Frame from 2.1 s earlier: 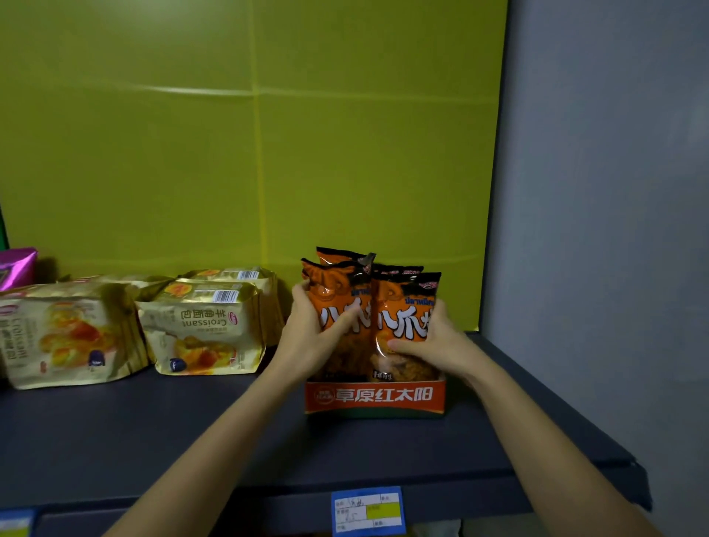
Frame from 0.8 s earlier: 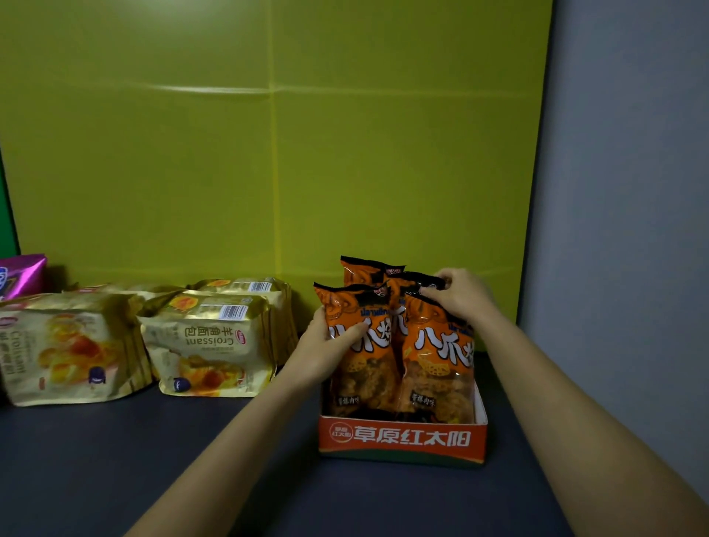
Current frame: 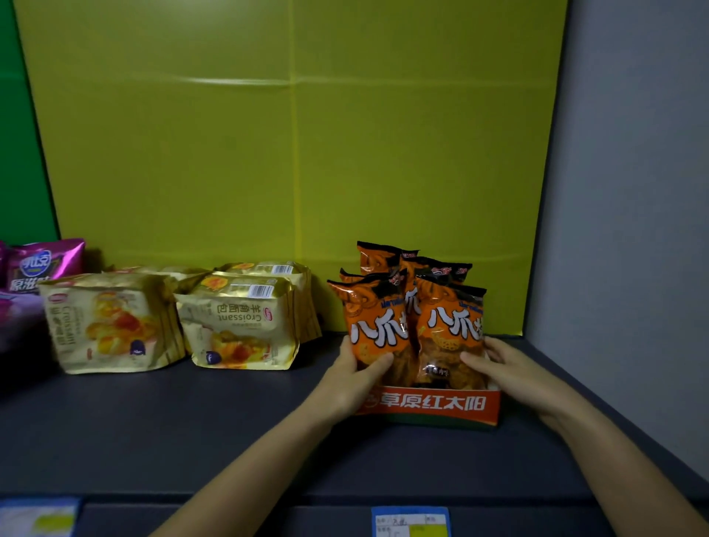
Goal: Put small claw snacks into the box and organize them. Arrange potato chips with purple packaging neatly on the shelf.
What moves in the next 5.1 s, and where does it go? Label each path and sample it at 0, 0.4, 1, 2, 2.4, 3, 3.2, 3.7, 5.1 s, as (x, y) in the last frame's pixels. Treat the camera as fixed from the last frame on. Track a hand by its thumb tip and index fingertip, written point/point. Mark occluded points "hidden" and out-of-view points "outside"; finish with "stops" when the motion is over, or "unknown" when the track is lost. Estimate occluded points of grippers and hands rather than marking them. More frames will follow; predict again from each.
left hand: (394, 348)/(364, 320) (319, 353)/(312, 334) outside outside outside outside outside outside outside
right hand: (455, 352)/(459, 333) (431, 325)/(439, 297) (104, 380)/(103, 372) outside outside outside outside outside outside

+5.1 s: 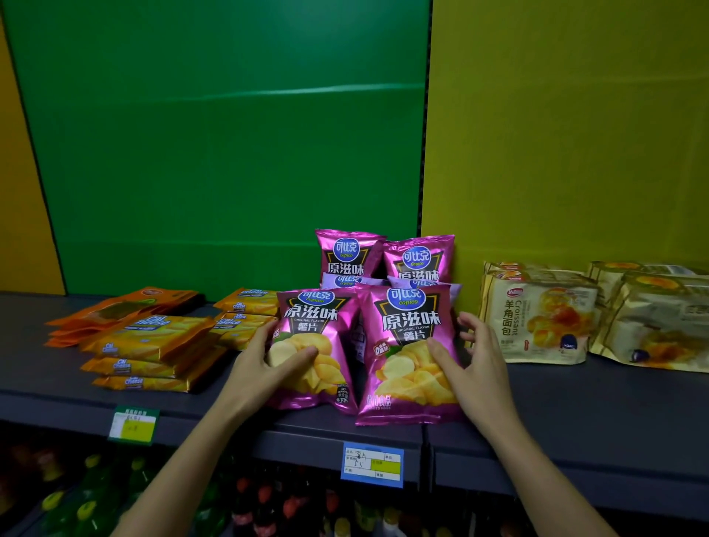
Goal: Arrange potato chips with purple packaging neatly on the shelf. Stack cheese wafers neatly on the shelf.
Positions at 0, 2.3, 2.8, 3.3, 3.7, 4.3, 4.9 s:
purple potato chip bag: (314, 345) (297, 343) stops
purple potato chip bag: (408, 352) (344, 329) stops
orange cheese wafer pack: (150, 335) (191, 303) (214, 310) (215, 320) (217, 333) stops
orange cheese wafer pack: (135, 367) (135, 367) (163, 351) (147, 349) (162, 353) (139, 335) (221, 311)
right hand: (428, 339)/(453, 310) (170, 317)/(206, 284) (193, 321)/(218, 300) (217, 318)/(222, 293) (170, 344)/(186, 328) (124, 343)/(178, 311) (229, 298)/(256, 302)

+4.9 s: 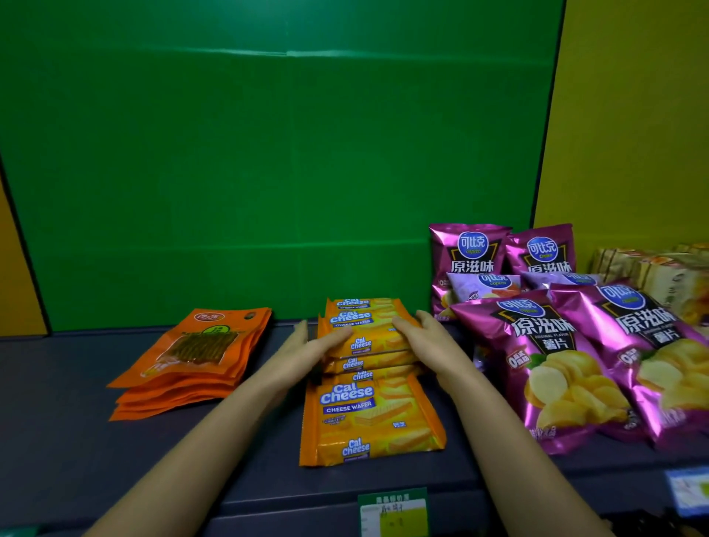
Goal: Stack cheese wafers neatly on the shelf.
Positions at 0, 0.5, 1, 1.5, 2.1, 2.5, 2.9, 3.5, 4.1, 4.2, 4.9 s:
orange cheese wafer pack: (371, 419) (371, 419) (371, 419) (361, 396) (356, 265) (364, 286) (362, 294) stops
left hand: (355, 329)/(322, 321) (346, 330)/(359, 343) (308, 387)/(302, 365) (348, 435)/(337, 347) (335, 273)/(338, 269) (339, 299)/(352, 291) (336, 290)/(348, 302) (331, 297)/(349, 313) (330, 299)/(334, 309) (323, 290)/(314, 287) (138, 342)/(130, 342)
right hand: (388, 315)/(398, 315) (395, 325)/(383, 329) (413, 392)/(426, 367) (408, 451)/(385, 395) (378, 261)/(385, 259) (389, 296)/(383, 302) (390, 292)/(387, 306) (411, 297)/(400, 309) (400, 297)/(395, 305) (406, 284)/(401, 279) (245, 327)/(245, 315)

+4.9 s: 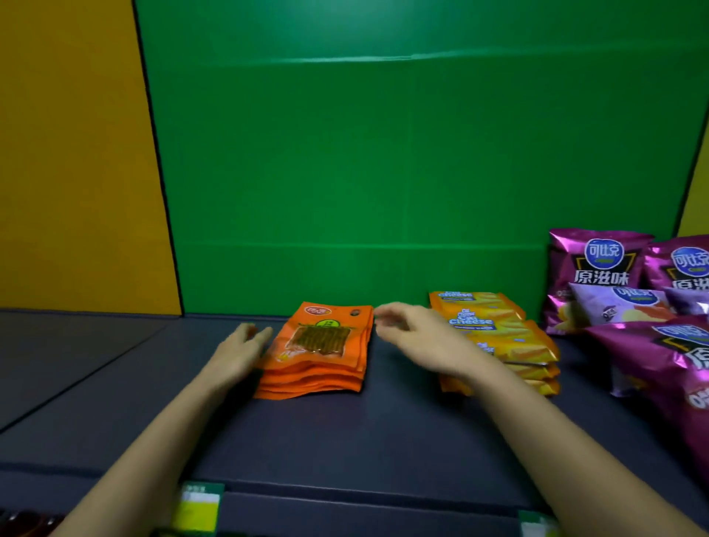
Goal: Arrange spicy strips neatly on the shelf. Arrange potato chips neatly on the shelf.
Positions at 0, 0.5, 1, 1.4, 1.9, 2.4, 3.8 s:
purple potato chip bag: (670, 376) (670, 376) (670, 376) (670, 376) (670, 376) (685, 400) (653, 382)
left hand: (271, 328)/(259, 328) (287, 350)/(301, 343) (283, 353)/(291, 340) (276, 334)/(269, 311) (454, 357)/(446, 345) outside/(677, 383) outside/(675, 345)
right hand: (375, 324)/(369, 312) (340, 345)/(334, 349) (335, 353)/(323, 350) (336, 340)/(353, 332) (548, 341)/(526, 330) outside outside

